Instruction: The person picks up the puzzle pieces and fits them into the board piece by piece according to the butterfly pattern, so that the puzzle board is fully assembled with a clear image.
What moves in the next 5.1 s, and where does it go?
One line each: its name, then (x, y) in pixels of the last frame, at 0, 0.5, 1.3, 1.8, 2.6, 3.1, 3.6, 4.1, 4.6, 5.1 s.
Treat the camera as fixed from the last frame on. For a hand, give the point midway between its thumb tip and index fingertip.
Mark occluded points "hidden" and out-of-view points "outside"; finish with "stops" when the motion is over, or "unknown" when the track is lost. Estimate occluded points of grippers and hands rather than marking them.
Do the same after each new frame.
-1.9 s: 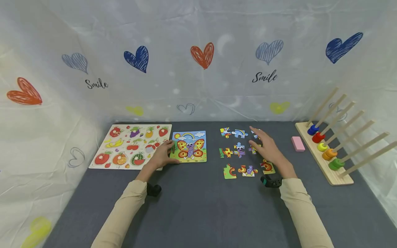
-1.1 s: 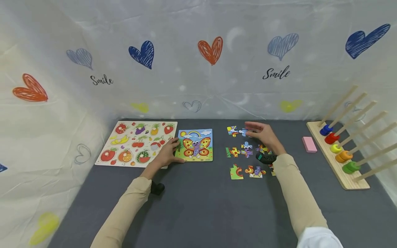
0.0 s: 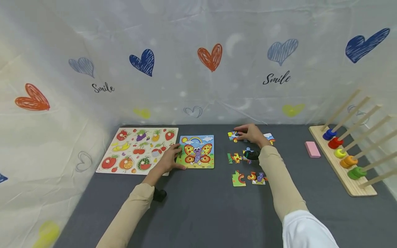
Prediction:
sun puzzle piece: (233, 136) (232, 133) (230, 142) (215, 142) (190, 144) stops
right hand: (235, 135) (234, 133) (232, 141) (218, 140) (199, 144) (195, 144) (191, 144) stops

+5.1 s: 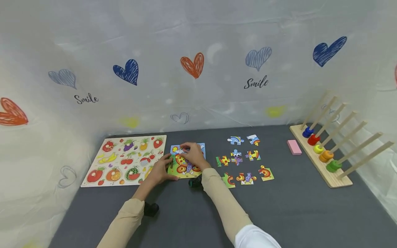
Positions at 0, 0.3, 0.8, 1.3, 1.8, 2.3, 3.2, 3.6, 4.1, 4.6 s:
right hand: (177, 151) (178, 150) (177, 151) (178, 151) (178, 151) (187, 146) (228, 139) (237, 138) unknown

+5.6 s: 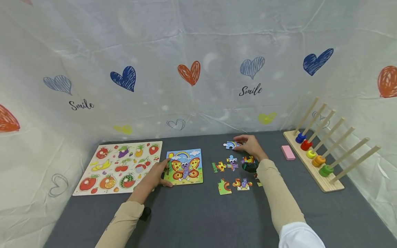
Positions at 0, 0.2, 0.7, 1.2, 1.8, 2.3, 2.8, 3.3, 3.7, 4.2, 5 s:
rainbow puzzle piece: (231, 145) (232, 145) (231, 145) (225, 145) (215, 149) (204, 152) (191, 155) (185, 155) stops
right hand: (233, 144) (232, 145) (234, 144) (229, 145) (218, 148) (207, 151) (196, 153) (189, 153) (185, 155) (184, 155) (186, 153)

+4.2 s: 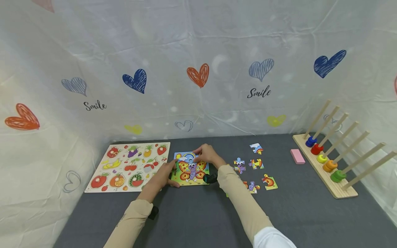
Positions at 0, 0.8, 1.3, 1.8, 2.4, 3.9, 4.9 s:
cloud and wingtip puzzle piece: (256, 148) (256, 148) (256, 148) (256, 148) (256, 148) (255, 153) (235, 153)
right hand: (191, 157) (193, 154) (193, 152) (213, 145) (254, 143) (258, 152) (238, 152)

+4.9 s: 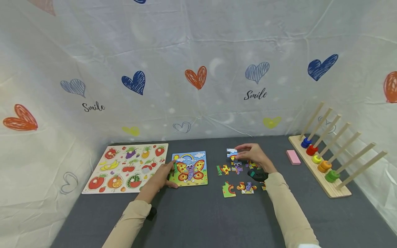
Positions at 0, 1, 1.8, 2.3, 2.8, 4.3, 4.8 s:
cloud and wingtip puzzle piece: (232, 154) (204, 156) (199, 157) stops
right hand: (235, 153) (206, 155) (199, 158) (199, 156) (198, 158) (224, 163) (224, 170)

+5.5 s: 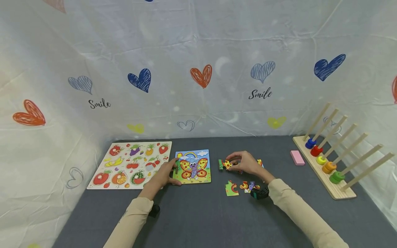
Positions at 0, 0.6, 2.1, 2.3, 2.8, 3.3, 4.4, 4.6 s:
green-edged yellow wing puzzle piece: (225, 165) (216, 166) (182, 165) stops
right hand: (226, 165) (219, 165) (184, 165) (183, 165) (181, 165) (182, 165) (186, 162) (194, 162)

